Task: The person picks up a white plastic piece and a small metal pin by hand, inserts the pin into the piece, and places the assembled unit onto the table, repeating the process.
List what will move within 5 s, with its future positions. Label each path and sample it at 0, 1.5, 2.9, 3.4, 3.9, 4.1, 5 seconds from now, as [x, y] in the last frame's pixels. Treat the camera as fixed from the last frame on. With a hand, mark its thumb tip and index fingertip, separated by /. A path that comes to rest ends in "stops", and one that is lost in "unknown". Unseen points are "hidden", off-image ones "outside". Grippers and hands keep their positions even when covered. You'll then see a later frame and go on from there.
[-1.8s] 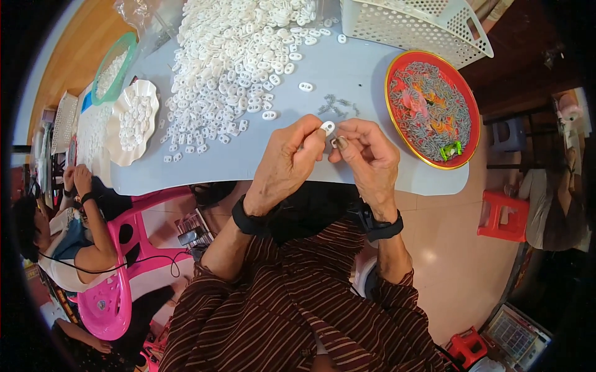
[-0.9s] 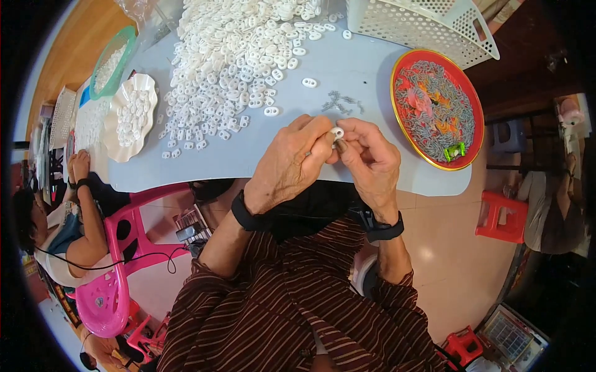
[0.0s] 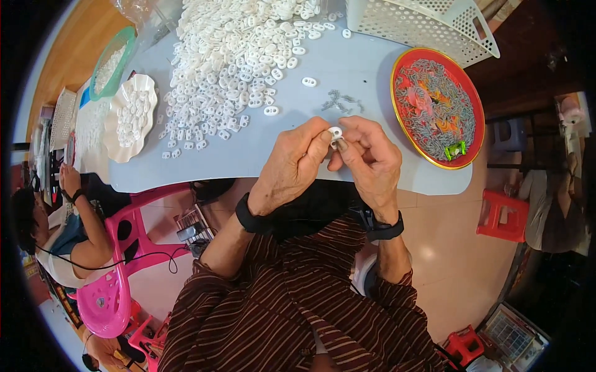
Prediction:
white oval two-hole plastic piece: [334, 133] [322, 122] [329, 130] [335, 121] [338, 121] [339, 122] [342, 129]
small flat white plastic insert: [335, 145] [339, 139] [340, 142] [347, 136] [350, 134] [349, 135] [347, 138]
left hand: [329, 133]/[329, 142] [313, 120]/[329, 123] [319, 132]/[330, 130] [324, 122]/[334, 127] [326, 122]/[336, 126] [327, 122]/[336, 127] [332, 132]/[336, 131]
right hand: [340, 143]/[341, 122] [339, 144]/[340, 131] [335, 147]/[333, 139] [337, 141]/[333, 146] stops

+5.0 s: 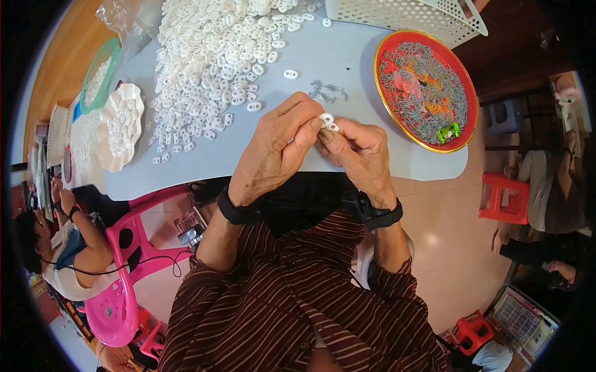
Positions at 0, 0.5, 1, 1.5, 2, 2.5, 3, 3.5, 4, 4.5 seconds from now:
white oval two-hole plastic piece: [326, 119] [328, 120] [319, 114] [305, 108] [287, 102] [281, 110] [284, 114] [322, 53] [323, 65] [277, 126]
small flat white plastic insert: [332, 127] [330, 131] [327, 129] [320, 123] [302, 125] [285, 127] stops
left hand: [315, 122]/[320, 121] [316, 121]/[322, 123] [310, 114]/[313, 120] [294, 110]/[304, 122] [279, 107]/[283, 112] [276, 119]/[274, 115] [276, 121]/[275, 113] [267, 123]/[268, 113] [268, 123]/[267, 111] [269, 130]/[277, 111]
right hand: [322, 136]/[318, 139] [319, 139]/[321, 143] [330, 131]/[321, 126] [326, 122]/[322, 118] [314, 120]/[312, 112] [296, 124]/[293, 106] [295, 118]/[295, 110] [328, 60]/[339, 61] [331, 70]/[340, 71] [278, 122]/[279, 138]

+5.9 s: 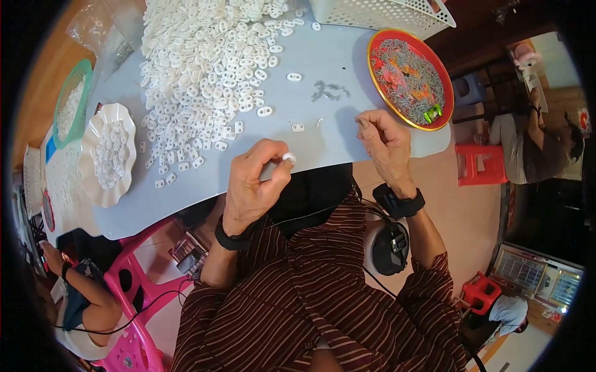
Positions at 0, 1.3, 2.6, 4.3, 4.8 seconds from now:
white oval two-hole plastic piece: [289, 158] [251, 168] [246, 161] [300, 138] [302, 137]
thin wooden toothpick: hidden hidden hidden [313, 135] [318, 123]
left hand: [286, 164]/[284, 157] [254, 173]/[250, 164] [252, 169]/[247, 160] [294, 140]/[299, 136] [297, 140]/[300, 138]
right hand: [363, 123]/[357, 122] [195, 83]/[194, 81] [208, 66]/[205, 64] [324, 132]/[322, 127] [334, 118]/[325, 112]

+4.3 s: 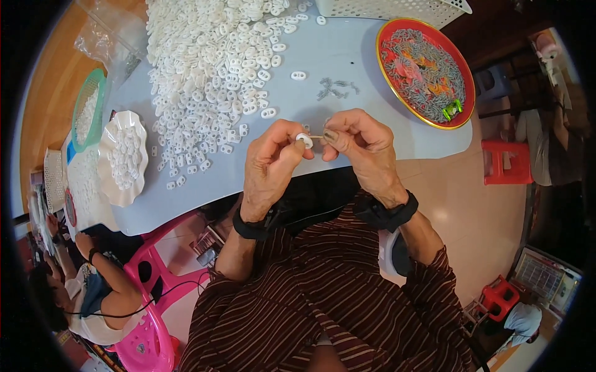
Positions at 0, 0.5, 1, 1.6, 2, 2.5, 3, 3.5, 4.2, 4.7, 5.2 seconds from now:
white oval two-hole plastic piece: [304, 140] [307, 140] [290, 159] [282, 156] [277, 154] [271, 151] [306, 148] [289, 122] [298, 112] stops
small flat white plastic insert: [305, 127] [305, 127] [305, 127] [305, 127] [305, 127] [305, 127] [305, 127] [305, 127] [306, 127] [321, 125] [317, 132]
thin wooden toothpick: [318, 137] [323, 124] [278, 72] hidden hidden hidden hidden hidden hidden hidden hidden
left hand: [300, 142]/[305, 138] [303, 142]/[306, 140] [286, 164]/[285, 157] [289, 176]/[284, 167] [287, 174]/[282, 164] [275, 159]/[273, 152] [303, 154]/[301, 149] [283, 135]/[282, 123] [299, 135]/[302, 126] [304, 134]/[307, 135] [312, 133]/[321, 135]
right hand: [329, 134]/[328, 128] [340, 119]/[331, 112] [279, 80]/[265, 76] [147, 90]/[146, 86] [152, 81]/[148, 79] [282, 115]/[275, 111] [322, 127]/[319, 129] [340, 105]/[337, 100] [335, 122]/[330, 113] [331, 132]/[327, 124] [330, 136]/[326, 127]

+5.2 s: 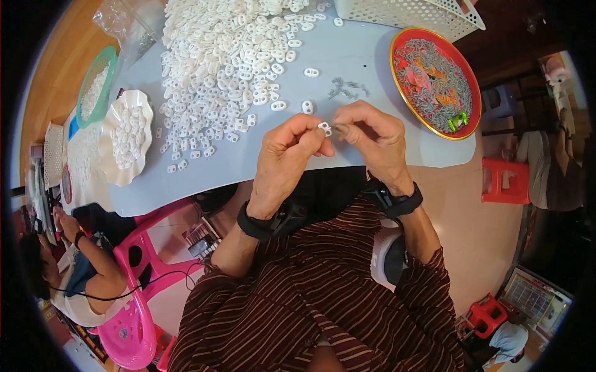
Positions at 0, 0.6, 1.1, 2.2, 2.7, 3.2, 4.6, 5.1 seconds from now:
small flat white plastic insert: [325, 128] [328, 133] [328, 135] [330, 135] [331, 130] [337, 126] [351, 124] [368, 110]
left hand: [320, 128]/[328, 132] [326, 136]/[328, 141] [324, 140]/[327, 143] [326, 140]/[329, 144] [323, 138]/[326, 136] [310, 119]/[309, 112] [336, 120]/[339, 110] [291, 143]/[299, 135]
right hand: [337, 133]/[334, 124] [340, 127]/[337, 113] [338, 130]/[336, 116] [338, 129]/[336, 130] [337, 129]/[336, 129] [338, 123]/[337, 122] [355, 120]/[345, 119] [376, 109]/[366, 108]

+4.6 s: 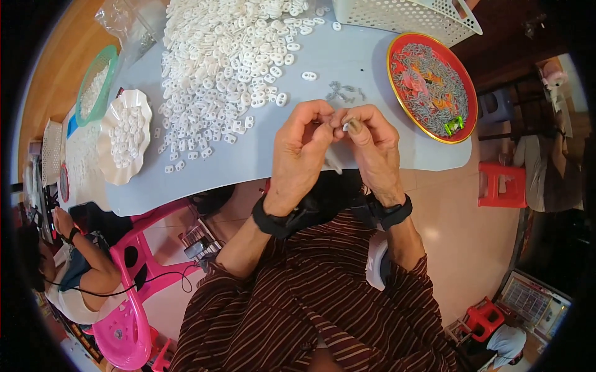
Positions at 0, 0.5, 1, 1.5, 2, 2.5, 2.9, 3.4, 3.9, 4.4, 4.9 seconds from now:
white oval two-hole plastic piece: [305, 110] [305, 110] [325, 160] [343, 208] [331, 117] [322, 112] [325, 111] [326, 113] [331, 120] stops
small flat white plastic insert: [347, 126] [365, 112] [356, 116] [356, 116] [345, 119] [343, 119] [332, 127] stops
left hand: [333, 123]/[336, 113] [288, 145]/[296, 138] [330, 196]/[331, 184] [344, 198]/[351, 197] [326, 117]/[330, 110] [316, 118]/[321, 117] [317, 113]/[325, 123] [316, 114]/[322, 127] [321, 120]/[321, 133] [322, 116]/[322, 133] [319, 117]/[326, 128]
right hand: [352, 123]/[342, 122] [372, 112]/[363, 111] [362, 114]/[352, 113] [364, 112]/[354, 111] [352, 119]/[343, 115] [348, 118]/[341, 111] [334, 126]/[334, 117] [332, 128]/[334, 114] stops

